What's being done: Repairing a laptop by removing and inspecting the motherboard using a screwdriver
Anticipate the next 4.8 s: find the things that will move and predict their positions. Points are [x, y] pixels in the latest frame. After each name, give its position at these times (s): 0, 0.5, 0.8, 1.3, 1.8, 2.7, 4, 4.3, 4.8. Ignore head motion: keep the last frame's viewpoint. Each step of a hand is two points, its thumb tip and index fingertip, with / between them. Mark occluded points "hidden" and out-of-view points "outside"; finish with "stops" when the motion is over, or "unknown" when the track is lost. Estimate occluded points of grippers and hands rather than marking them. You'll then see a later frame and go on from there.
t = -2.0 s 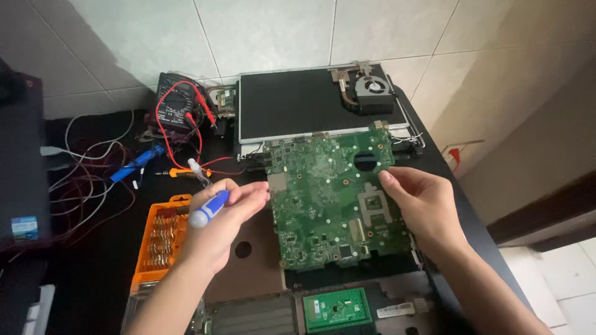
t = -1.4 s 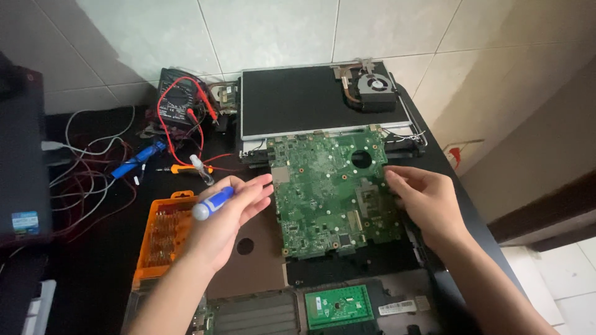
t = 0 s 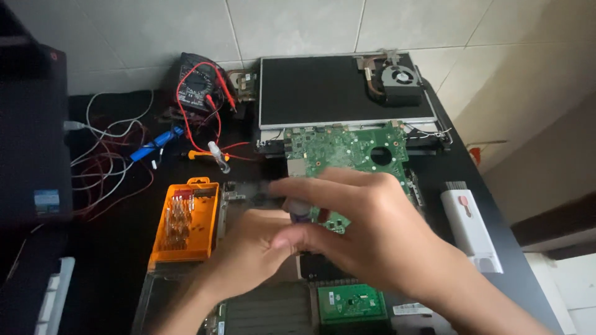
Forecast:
blue and white screwdriver: [300, 214] [298, 214] [298, 213] [300, 213] [305, 228] [292, 229] [303, 239] [303, 235] [304, 234]
left hand: [297, 234]/[282, 254] [304, 239]/[309, 250] [303, 237]/[310, 247] [301, 238]/[313, 243] [307, 241]/[292, 262] [298, 238]/[262, 254] [307, 246]/[316, 246] [302, 242]/[296, 254] [310, 246]/[319, 243]
right hand: [280, 246]/[275, 188] [288, 240]/[272, 181] [284, 234]/[273, 184] [284, 232]/[273, 187] [293, 248]/[269, 210] [285, 253]/[272, 215] [330, 229]/[260, 229] [297, 264]/[267, 223] [321, 223]/[260, 204]

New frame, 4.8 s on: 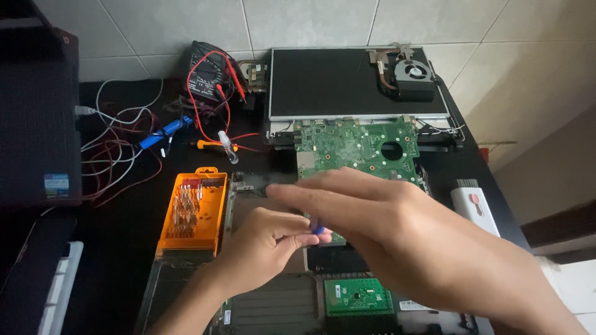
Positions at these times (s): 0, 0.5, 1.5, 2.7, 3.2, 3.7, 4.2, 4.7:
left hand: [320, 239]/[329, 236] [327, 239]/[320, 247] [325, 243]/[305, 254] [316, 237]/[327, 239] [324, 243]/[291, 251] [312, 235]/[284, 248] [322, 241]/[332, 242] [322, 237]/[279, 243]
right hand: [337, 214]/[276, 192] [312, 229]/[281, 216] [317, 230]/[287, 212] [328, 223]/[283, 200] [314, 232]/[280, 209] [310, 245]/[285, 204] [322, 229]/[279, 182] [309, 252]/[283, 192]

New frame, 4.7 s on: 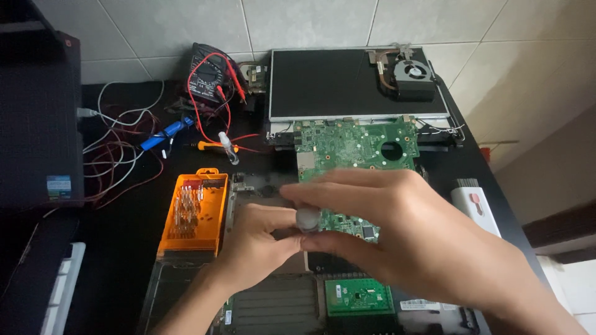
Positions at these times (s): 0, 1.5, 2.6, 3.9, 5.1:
blue and white screwdriver: [308, 221] [266, 187] [233, 164] [345, 200] [365, 213]
left hand: [321, 236]/[278, 243] [299, 237]/[293, 236] [281, 194]/[282, 199] [352, 229]/[344, 237] [361, 241]/[336, 236]
right hand: [307, 250]/[281, 191] [332, 265]/[352, 263] [307, 274]/[304, 282] [355, 197]/[337, 132] [365, 222]/[351, 217]

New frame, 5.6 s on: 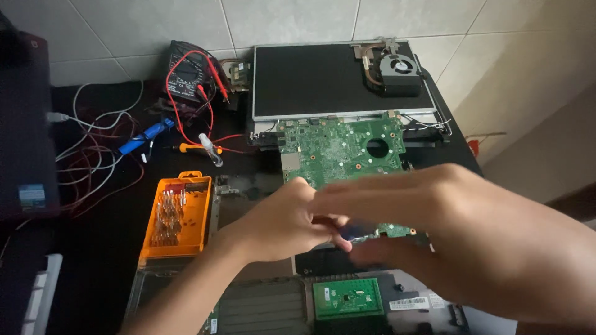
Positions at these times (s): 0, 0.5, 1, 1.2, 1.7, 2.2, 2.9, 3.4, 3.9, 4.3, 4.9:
blue and white screwdriver: [352, 230] [352, 215] [359, 217] [359, 211] [350, 217] [357, 213] [359, 213] [350, 222] [348, 224] [358, 219] [354, 215]
left hand: [342, 237]/[315, 244] [349, 245]/[318, 239] [340, 242]/[341, 245] [350, 242]/[342, 246] [341, 240]/[341, 248] [356, 252]/[341, 247] [354, 250]/[331, 246] [346, 245]/[307, 243] [348, 251]/[342, 246] [346, 244]/[340, 245] [355, 248]/[327, 242]
right hand: [359, 258]/[304, 209] [354, 220]/[328, 209] [346, 238]/[332, 218] [344, 234]/[328, 212] [348, 240]/[324, 209] [354, 227]/[335, 221] [340, 232]/[326, 219] [343, 236]/[322, 233] [347, 222]/[324, 226] [344, 241]/[322, 215] [356, 221]/[344, 222]

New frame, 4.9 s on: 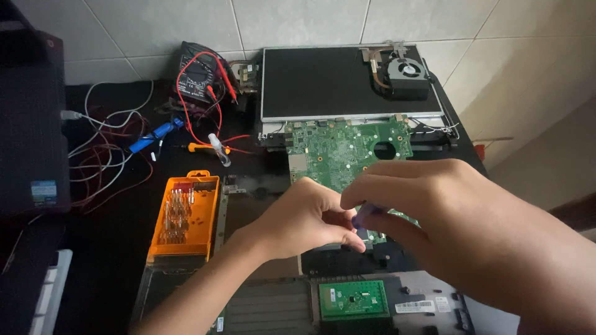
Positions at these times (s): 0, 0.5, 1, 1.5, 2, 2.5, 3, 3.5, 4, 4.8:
left hand: [362, 249]/[334, 242] [363, 252]/[343, 246] [363, 255]/[341, 242] [353, 240]/[359, 243] [358, 250]/[333, 247] [354, 247]/[353, 252] [362, 244]/[324, 242] [365, 253]/[347, 253] [357, 242]/[361, 250] [361, 247]/[336, 248]
right hand: [365, 221]/[353, 223] [361, 225]/[348, 219] [360, 226]/[343, 215] [353, 252]/[327, 221] [357, 229]/[334, 235] [353, 232]/[327, 208] [362, 212]/[335, 223] [361, 229]/[359, 232] [355, 234]/[342, 218] [359, 234]/[330, 214]

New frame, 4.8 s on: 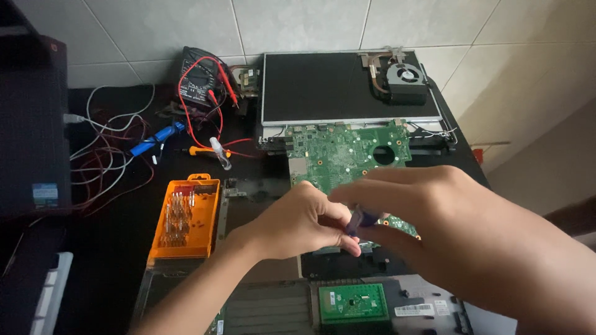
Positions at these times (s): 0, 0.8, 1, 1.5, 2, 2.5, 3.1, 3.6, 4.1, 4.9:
blue and white screwdriver: [359, 220] [293, 132] [284, 126] [250, 105] [250, 106] [299, 133] [366, 208] [370, 215] [373, 216] [372, 228]
left hand: [360, 250]/[335, 251] [329, 188]/[326, 187] [324, 180]/[320, 178] [309, 154]/[308, 154] [306, 149]/[306, 151] [329, 176]/[329, 176] [366, 240]/[368, 246] [363, 243]/[368, 252] [359, 242]/[369, 250] [357, 242]/[371, 238]
right hand: [357, 237]/[329, 217] [337, 227]/[336, 194] [324, 222]/[339, 216] [329, 211]/[319, 217] [294, 294]/[305, 294] [350, 195]/[340, 193] [372, 223]/[347, 186] [367, 233]/[369, 217] [363, 242]/[384, 224] [395, 234]/[350, 222]

